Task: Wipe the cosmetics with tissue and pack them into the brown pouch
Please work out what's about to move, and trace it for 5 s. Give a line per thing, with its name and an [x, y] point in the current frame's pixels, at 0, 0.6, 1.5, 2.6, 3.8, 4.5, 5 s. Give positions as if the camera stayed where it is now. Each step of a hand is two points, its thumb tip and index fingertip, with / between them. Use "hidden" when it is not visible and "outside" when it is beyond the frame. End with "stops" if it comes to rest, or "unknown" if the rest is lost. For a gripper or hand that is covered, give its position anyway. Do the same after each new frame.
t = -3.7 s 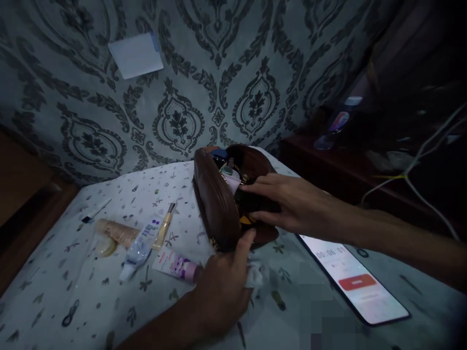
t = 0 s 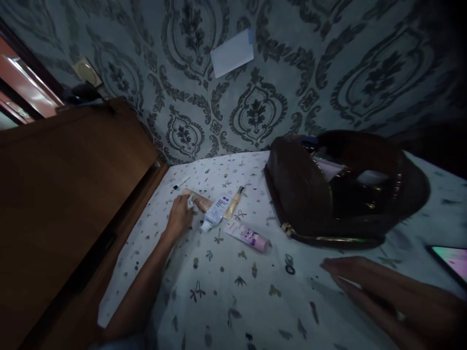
white tissue: [191, 202] [253, 262] [254, 249] [280, 266] [305, 294] [302, 303] [237, 246]
small round yellow jar: [186, 196] [208, 210] [280, 255] [380, 223] [336, 205] stops
left hand: [191, 210]/[195, 196] [253, 254]/[259, 240] [265, 250]/[269, 241] [294, 263]/[310, 260] [313, 289]/[330, 293] [292, 283]/[318, 286] [238, 245]/[249, 237]
right hand: [336, 286]/[314, 269] [272, 254]/[253, 268] [265, 261]/[277, 249] [359, 225]/[366, 211] [419, 243]/[368, 234] [376, 229]/[364, 207] [257, 251]/[251, 232]

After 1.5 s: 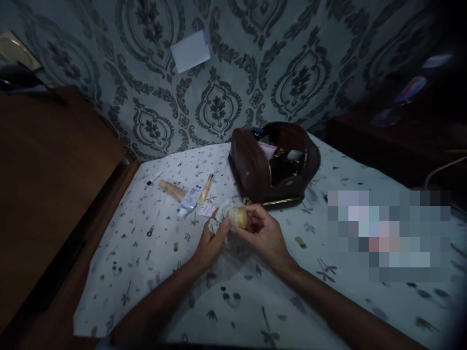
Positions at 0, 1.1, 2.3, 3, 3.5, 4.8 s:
white tissue: [221, 219] [238, 225] [259, 243] [257, 250] [209, 221] [181, 210]
small round yellow jar: [239, 218] [291, 179] [274, 177] stops
pink tube: [208, 209] [208, 209] [208, 209] [208, 209] [222, 215] [211, 213]
left hand: [228, 216]/[232, 211] [248, 220]/[258, 215] [263, 238]/[273, 238] [250, 239]/[266, 236] [210, 220]/[217, 212] [191, 210]/[185, 206]
right hand: [229, 225]/[238, 215] [282, 183]/[286, 174] [314, 190]/[291, 191] [294, 186]/[286, 172] [226, 224]/[220, 210] [224, 226]/[212, 220]

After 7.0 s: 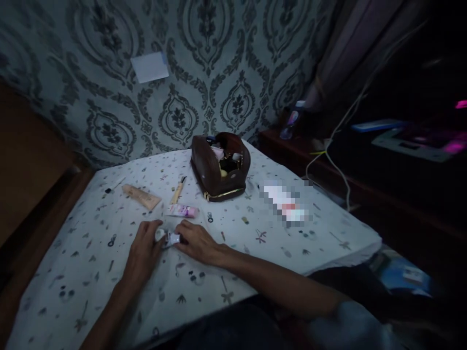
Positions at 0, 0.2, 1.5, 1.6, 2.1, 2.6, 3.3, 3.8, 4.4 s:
white tube with blue print: [171, 238] [151, 240] [153, 242] [153, 242] [150, 243] [154, 242] [153, 246] [148, 244] [151, 251]
left hand: [162, 234]/[162, 225] [170, 243]/[171, 228] [124, 245]/[138, 240] [125, 245]/[138, 240] [151, 259]/[163, 241] [123, 255]/[132, 247] [134, 245]/[147, 239] [120, 242]/[129, 230] [118, 256]/[128, 245]
right hand: [174, 246]/[173, 238] [175, 245]/[173, 239] [170, 243]/[170, 241] [170, 243]/[171, 242] [169, 244]/[170, 241] [170, 245]/[169, 240] [168, 249]/[162, 249] [167, 242]/[164, 239] [162, 241]/[171, 248]

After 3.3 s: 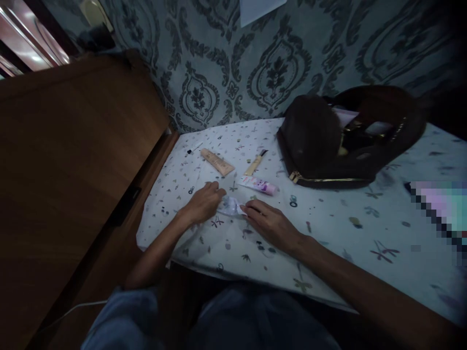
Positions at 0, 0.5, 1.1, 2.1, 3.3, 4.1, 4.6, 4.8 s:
white tissue: hidden hidden hidden [222, 209] hidden [251, 197] [263, 189] [269, 185]
white tube with blue print: [231, 206] [227, 203] [229, 209] [232, 210] [225, 205] [254, 196] [242, 229] [257, 224]
left hand: [214, 199]/[223, 199] [204, 193]/[210, 186] [202, 203]/[208, 198] [215, 207]/[222, 203] [195, 208]/[201, 204] [255, 205]/[255, 185] [260, 180]/[251, 183] [267, 173]/[257, 182]
right hand: [245, 214]/[238, 212] [246, 208]/[242, 205] [244, 205]/[248, 214] [244, 213]/[239, 210] [245, 207]/[244, 205] [257, 195]/[257, 185] [247, 212]/[246, 194] [253, 209]/[254, 191]

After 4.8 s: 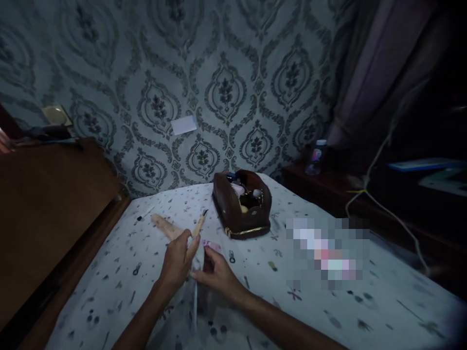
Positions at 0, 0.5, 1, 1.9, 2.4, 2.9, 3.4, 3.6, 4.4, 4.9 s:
white tissue: [200, 249] [207, 238] [215, 247] [216, 250] [216, 251] [216, 253] [216, 253] [223, 245] [239, 220] [209, 224]
white tube with blue print: [195, 297] [195, 280] [221, 272] [248, 195] [242, 196] [242, 200] [241, 200] [241, 201] [240, 202] [243, 198]
left hand: [197, 237]/[192, 247] [204, 221]/[198, 238] [212, 224]/[215, 239] unknown
right hand: [188, 279]/[192, 256] [212, 253]/[206, 246] [232, 251]/[236, 248] [264, 198]/[255, 201] [254, 202]/[250, 203] [250, 209]/[246, 208] [246, 208]/[247, 204] [246, 208]/[246, 204] [253, 206]/[253, 208] [253, 198]/[254, 204]

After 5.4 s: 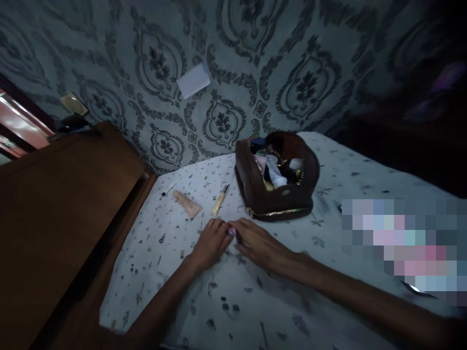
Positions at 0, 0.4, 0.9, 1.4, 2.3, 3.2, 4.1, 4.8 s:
white tissue: [215, 223] [210, 235] [205, 249] [234, 264] [220, 249] hidden hidden hidden
pink tube: [231, 231] [227, 239] [222, 247] [232, 244] [234, 233] [360, 146] [305, 145] [292, 160]
left hand: [231, 235]/[233, 230] [219, 234]/[225, 237] [197, 238]/[199, 233] [230, 255]/[233, 238] [220, 245]/[223, 238] [269, 193]/[290, 183] [283, 194]/[300, 181] [286, 192]/[299, 179]
right hand: [237, 244]/[227, 231] [224, 248]/[220, 232] [228, 252]/[222, 241] [234, 249]/[229, 244] [228, 231]/[230, 231] [371, 137]/[381, 124] [291, 144]/[288, 141] [290, 158]/[294, 164]

